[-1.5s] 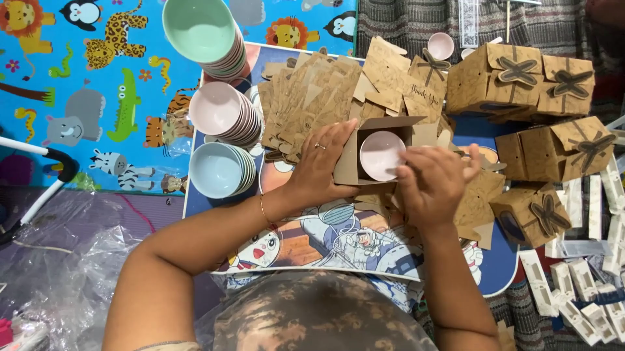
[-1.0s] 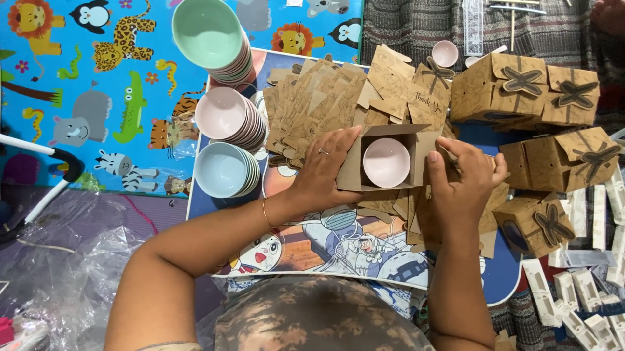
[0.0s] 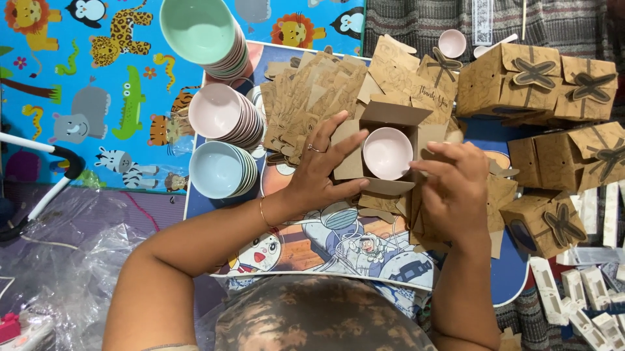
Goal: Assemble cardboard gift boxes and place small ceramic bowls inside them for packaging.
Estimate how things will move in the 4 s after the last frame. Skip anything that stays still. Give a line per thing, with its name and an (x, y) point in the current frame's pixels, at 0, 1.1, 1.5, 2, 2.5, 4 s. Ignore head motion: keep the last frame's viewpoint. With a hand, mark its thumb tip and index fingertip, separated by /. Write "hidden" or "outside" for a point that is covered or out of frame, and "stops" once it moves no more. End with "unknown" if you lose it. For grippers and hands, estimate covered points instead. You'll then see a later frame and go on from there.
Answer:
kraft gift box with bow: (387, 149) (394, 163) (395, 162) (393, 160) (391, 165) (383, 169)
left hand: (369, 185)/(364, 134) (370, 185)/(377, 158) (369, 184)/(370, 142) (348, 186)/(348, 145) (356, 189)/(365, 181) (371, 203)/(357, 174)
right hand: (427, 171)/(413, 165) (395, 169)/(446, 124) (392, 179)/(400, 158) (387, 177)/(392, 158) (386, 180)/(387, 161) (416, 165)/(423, 155)

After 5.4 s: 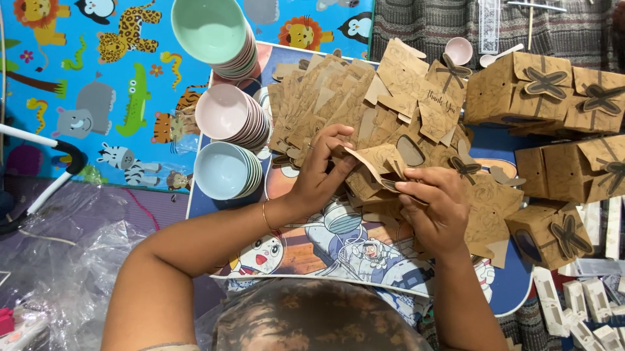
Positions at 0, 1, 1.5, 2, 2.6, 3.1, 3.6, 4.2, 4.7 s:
kraft gift box with bow: (376, 173) (375, 175) (381, 178) (383, 178) (384, 182) (380, 182) (375, 182) (374, 184) (377, 176)
left hand: (352, 158)/(348, 152) (361, 168)/(355, 160) (373, 183)/(369, 158) (376, 200)/(382, 194) (377, 202)/(378, 197) (367, 188)/(369, 186) (374, 195)/(362, 186) (366, 186)/(353, 185) (370, 191)/(369, 152)
right hand: (402, 193)/(399, 184) (384, 199)/(388, 186) (390, 192)/(402, 173) (392, 186)/(396, 183) (397, 183)/(400, 181) (398, 186)/(402, 189) (392, 190)/(396, 191) (389, 193)/(395, 197) (396, 200)/(420, 175)

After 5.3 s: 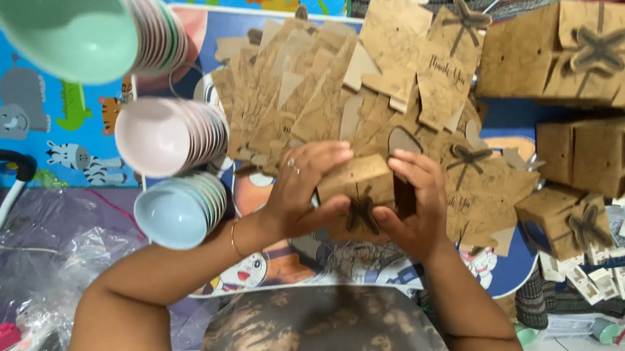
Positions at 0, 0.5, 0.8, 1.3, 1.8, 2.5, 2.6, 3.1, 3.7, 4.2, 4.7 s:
kraft gift box with bow: (357, 197) (354, 201) (354, 202) (355, 207) (409, 220) (434, 246) (447, 249) (510, 167) (517, 159) stops
kraft gift box with bow: (563, 222) (563, 222) (563, 222) (563, 222) (563, 222) (563, 222) (563, 222) (563, 222) (563, 222) (558, 228) (566, 251)
stacked kraft gift boxes: (586, 154) (586, 154) (586, 154) (586, 154) (586, 154) (586, 154) (586, 154) (586, 154) (586, 154) (586, 154) outside
left hand: (353, 204)/(352, 153) (348, 194)/(352, 153) (349, 196)/(355, 156) (344, 199)/(353, 161) (318, 210)/(350, 161) (337, 203)/(353, 160) (336, 202)/(353, 161) (338, 200)/(351, 159) (339, 197)/(353, 160) (340, 197)/(351, 159) (342, 203)/(352, 160)
right hand: (375, 212)/(394, 160) (366, 204)/(385, 157) (364, 204)/(384, 159) (366, 209)/(384, 160) (428, 215)/(451, 169) (465, 244)/(456, 199) (483, 260)/(492, 208) (527, 209)/(542, 181) (476, 185)/(516, 162) (534, 245)/(607, 215) outside

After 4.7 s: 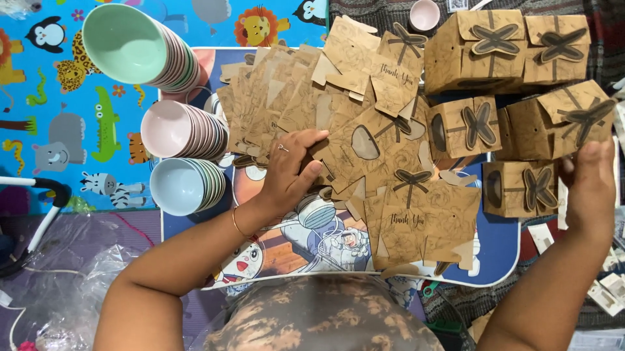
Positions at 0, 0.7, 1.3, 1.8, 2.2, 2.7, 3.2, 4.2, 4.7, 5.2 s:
stacked kraft gift boxes: (559, 123) (535, 119) stops
flat Thank You box blank: (373, 64) (373, 64) (373, 64) (364, 55) (365, 55) hidden hidden hidden hidden hidden
flat Thank You box blank: (424, 220) (424, 220) (424, 220) (424, 220) (424, 220) (424, 220) (424, 220) (424, 220) (424, 220) (410, 226)
left hand: (317, 163)/(326, 135) (316, 167)/(322, 141) (318, 163)/(327, 138) (320, 162)/(327, 136) (325, 166)/(330, 138) (331, 169)/(332, 141) (329, 169)/(331, 141) (332, 169)/(332, 138) stops
right hand: (595, 142)/(595, 125) (560, 179)/(606, 157) (377, 205)/(373, 190) (334, 108)/(345, 51) (362, 87)/(351, 77) (320, 65)/(346, 53) (296, 25)/(315, 21) (345, 162)/(356, 120) (390, 159)/(389, 144) (375, 210)/(379, 195)

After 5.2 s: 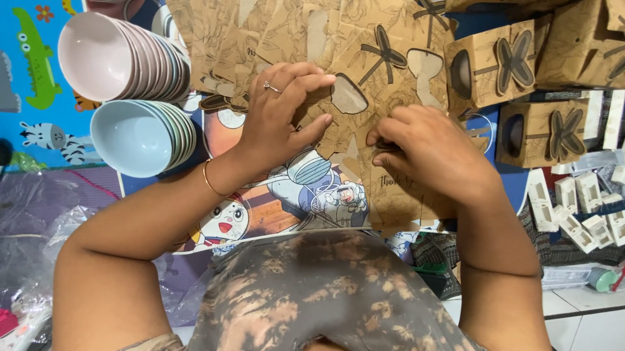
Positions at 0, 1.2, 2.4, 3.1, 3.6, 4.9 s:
flat Thank You box blank: (410, 180) (362, 93) (353, 94) (356, 87) stops
left hand: (328, 115)/(330, 81) (306, 94)/(308, 106) (302, 104)/(321, 102) (300, 101)/(327, 90) (298, 106)/(320, 95) (318, 107)/(301, 116)
right hand: (375, 164)/(380, 146) (383, 84)/(441, 42) (320, 175)/(306, 144) (381, 148)/(372, 116) (357, 152)/(351, 141) (325, 164)/(332, 111)

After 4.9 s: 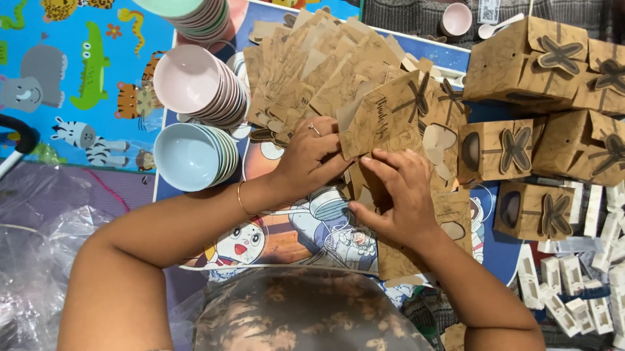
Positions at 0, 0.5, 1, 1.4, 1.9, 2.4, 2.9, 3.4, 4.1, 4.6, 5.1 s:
flat Thank You box blank: (383, 141) (381, 135) (378, 137) (379, 135) (380, 135) (381, 128) (395, 118) (383, 120) (394, 149) (474, 137) (375, 133)
left hand: (355, 154)/(336, 159) (352, 156)/(337, 159) (354, 153)/(334, 160) (353, 152)/(334, 160) (354, 152)/(336, 159) (354, 151)/(338, 161) (351, 152)/(344, 157) (352, 157)/(343, 161) (363, 149)/(363, 137) (362, 156)/(369, 127) (365, 175)/(341, 104)
right hand: (349, 204)/(364, 159) (356, 194)/(368, 156) (368, 188)/(368, 154) (366, 188)/(366, 154) (366, 187)/(367, 155) (385, 176)/(384, 157) (429, 158)/(435, 152) (420, 163)/(426, 156) (442, 207)/(449, 190) (525, 183)/(509, 148) (408, 179)/(406, 163)

